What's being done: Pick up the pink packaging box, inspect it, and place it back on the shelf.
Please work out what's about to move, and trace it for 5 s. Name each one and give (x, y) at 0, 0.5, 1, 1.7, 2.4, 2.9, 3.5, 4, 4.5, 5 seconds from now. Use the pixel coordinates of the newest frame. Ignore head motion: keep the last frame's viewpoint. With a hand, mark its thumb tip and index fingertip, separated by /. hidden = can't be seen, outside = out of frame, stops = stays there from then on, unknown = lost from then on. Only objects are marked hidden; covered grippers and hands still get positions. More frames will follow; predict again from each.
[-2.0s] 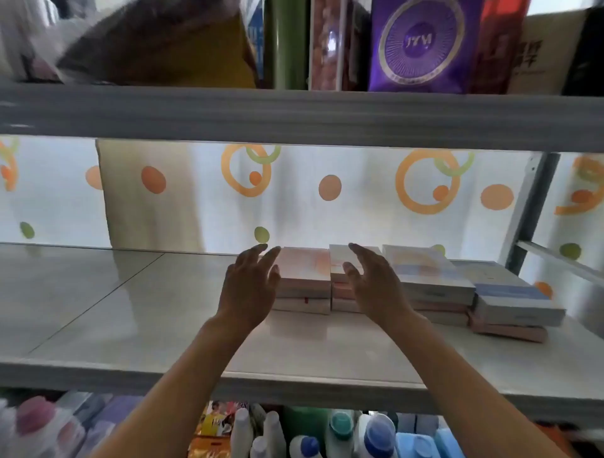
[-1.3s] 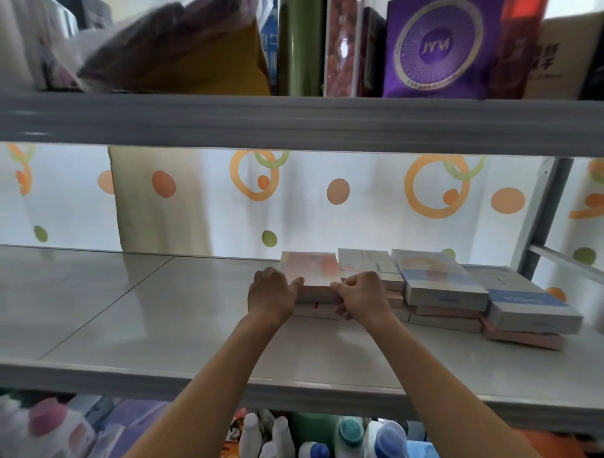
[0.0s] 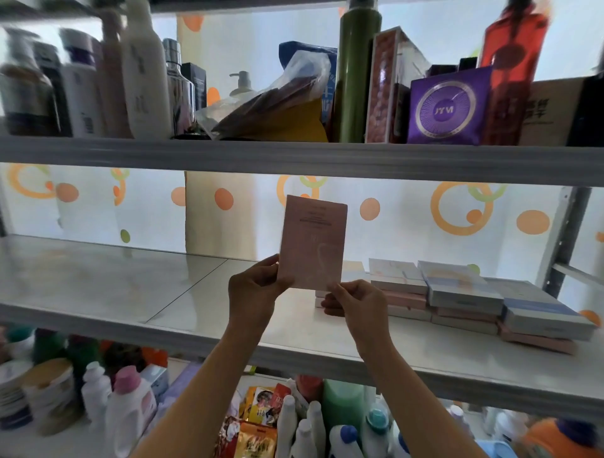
pink packaging box: (313, 244) (301, 283) (288, 294) (300, 245) (312, 263) (312, 267) (286, 266) (283, 282) (258, 291) (246, 294)
left hand: (296, 274)/(289, 257) (268, 265)/(267, 250) (273, 242)/(282, 234) (310, 277)/(313, 262) (289, 271)/(299, 265) (281, 268)/(295, 265) (300, 276)/(289, 268) (258, 277)/(254, 271) (242, 296)/(236, 287) (227, 295)/(226, 292)
right hand: (331, 283)/(331, 289) (336, 273)/(342, 276) (318, 284)/(313, 284) (316, 278)/(322, 274) (341, 279)/(353, 265) (337, 293)/(333, 279) (301, 302)/(299, 285) (305, 290)/(301, 282) (270, 293)/(274, 298) (258, 292)/(265, 306)

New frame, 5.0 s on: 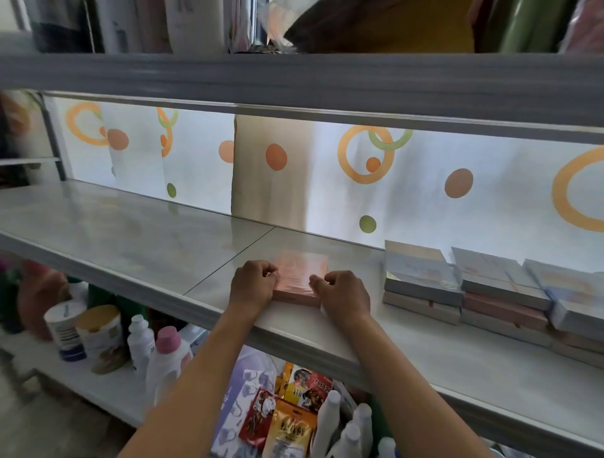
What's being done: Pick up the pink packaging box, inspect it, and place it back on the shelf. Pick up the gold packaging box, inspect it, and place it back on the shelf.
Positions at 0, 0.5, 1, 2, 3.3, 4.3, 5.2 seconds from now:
gold and silver packaging box: (420, 270) (420, 270) (420, 270) (427, 267) (504, 306) (538, 307) (505, 303)
left hand: (277, 273)/(275, 268) (293, 270)/(290, 261) (392, 267)/(389, 282) (389, 275)/(388, 280) (483, 207)/(494, 218) (467, 287)/(516, 307) (493, 284)/(493, 281)
right hand: (313, 274)/(319, 291) (365, 272)/(362, 268) (467, 287)/(462, 293) (449, 296)/(455, 298) (521, 280)/(516, 264) (554, 310)/(547, 309) (531, 334)/(516, 306)

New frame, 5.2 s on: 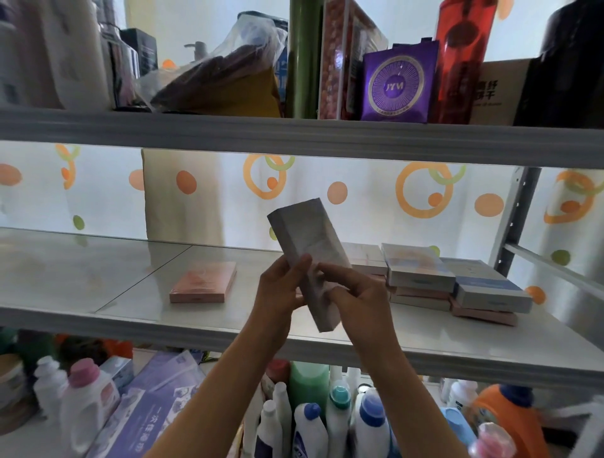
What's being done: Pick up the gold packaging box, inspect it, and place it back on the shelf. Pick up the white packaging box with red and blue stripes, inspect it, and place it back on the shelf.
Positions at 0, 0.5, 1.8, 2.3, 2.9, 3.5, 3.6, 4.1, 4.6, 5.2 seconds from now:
gold and silver packaging box: (311, 263) (308, 263) (320, 280) (362, 312) (356, 325) (359, 323) (361, 322) (350, 326) stops
white box with red and blue stripes: (314, 275) (314, 275) (314, 275) (314, 275) (314, 275) (314, 275) (314, 275) (314, 275) (284, 271) (277, 266)
left hand: (307, 253)/(315, 253) (272, 245)/(286, 249) (304, 249)/(311, 259) (335, 286)/(326, 288) (338, 317)/(329, 294) (335, 311)/(332, 302) (329, 304)/(328, 298) (299, 285)/(303, 272) (284, 275)/(260, 278) (274, 275)/(264, 261)
right hand: (331, 280)/(319, 264) (342, 272)/(333, 265) (336, 291)/(335, 273) (386, 301)/(394, 284) (379, 310)/(385, 313) (381, 312)/(387, 321) (384, 306)/(389, 316) (346, 275)/(343, 275) (316, 282)/(315, 285) (298, 285)/(301, 285)

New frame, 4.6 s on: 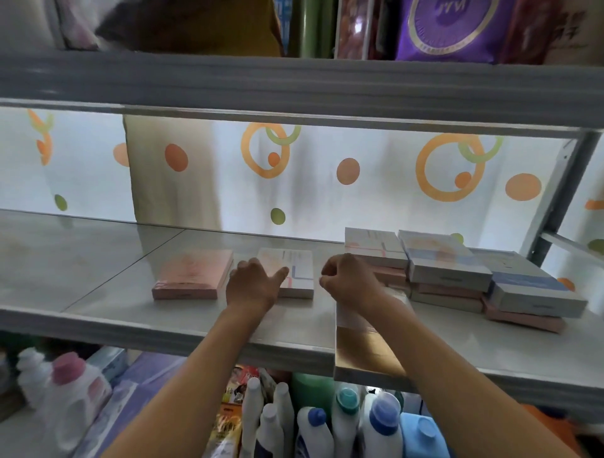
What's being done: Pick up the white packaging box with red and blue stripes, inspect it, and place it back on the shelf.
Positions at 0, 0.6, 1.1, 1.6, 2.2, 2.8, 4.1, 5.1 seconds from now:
white box with red and blue stripes: (286, 271) (277, 266) (279, 218) (298, 222) (330, 242) (376, 264) (414, 250) (485, 267)
left hand: (286, 268)/(258, 270) (275, 267)/(262, 250) (270, 257)/(266, 236) (278, 258)/(281, 240) (291, 258)/(296, 247) (295, 270)/(310, 234) (392, 233)/(382, 228) (363, 249)/(388, 236)
right hand: (324, 277)/(323, 280) (302, 280)/(306, 279) (312, 242)/(316, 232) (319, 235)/(334, 220) (349, 246)/(363, 233) (393, 254)/(379, 244) (408, 240)/(365, 244) (492, 257)/(486, 244)

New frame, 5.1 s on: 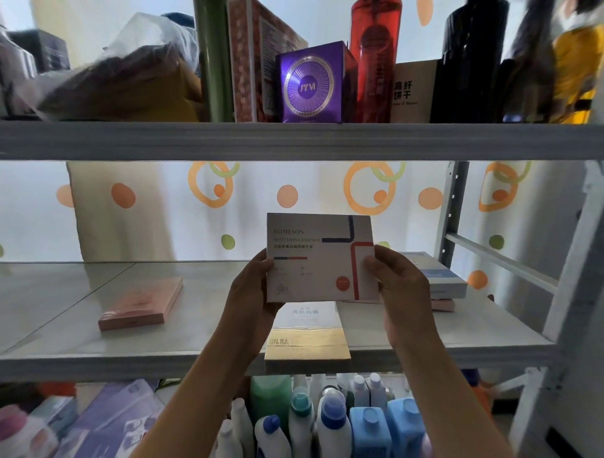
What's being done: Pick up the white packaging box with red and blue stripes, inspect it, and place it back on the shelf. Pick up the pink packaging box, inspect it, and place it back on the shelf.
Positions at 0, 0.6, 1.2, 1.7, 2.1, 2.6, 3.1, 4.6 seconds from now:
white box with red and blue stripes: (321, 258) (405, 286) (435, 327) (419, 323) stops
left hand: (274, 259)/(291, 247) (352, 297)/(361, 294) (406, 332)/(388, 314) (401, 331)/(392, 324) (361, 314)/(370, 304) (284, 280)/(285, 277) (252, 292)/(252, 281) (295, 287)/(291, 273)
right hand: (370, 254)/(368, 246) (453, 278)/(450, 265) (466, 320)/(463, 321) (442, 315)/(443, 322) (421, 295)/(425, 290) (320, 272)/(316, 257) (288, 282)/(297, 271) (344, 273)/(346, 255)

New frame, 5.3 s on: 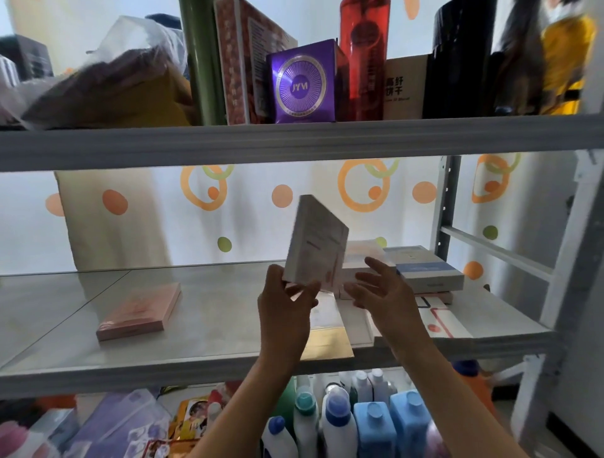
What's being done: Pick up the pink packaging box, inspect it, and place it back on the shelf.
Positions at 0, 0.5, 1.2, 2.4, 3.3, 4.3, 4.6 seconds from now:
white box with red and blue stripes: (317, 246) (361, 260) (368, 264) (424, 291) (407, 309) (418, 309) (418, 309)
pink packaging box: (304, 275) (304, 275) (304, 275) (304, 275) (304, 275) (302, 269) (289, 271)
left hand: (317, 278)/(299, 271) (349, 320)/(358, 292) (356, 332)/(366, 310) (401, 298)/(385, 279) (385, 304)/(368, 289) (300, 269)/(286, 284) (276, 266)/(271, 283)
right hand: (341, 281)/(358, 258) (390, 278)/(378, 253) (401, 281)/(388, 256) (442, 322)/(464, 291) (421, 310)/(439, 280) (317, 271)/(306, 256) (300, 275)/(298, 262)

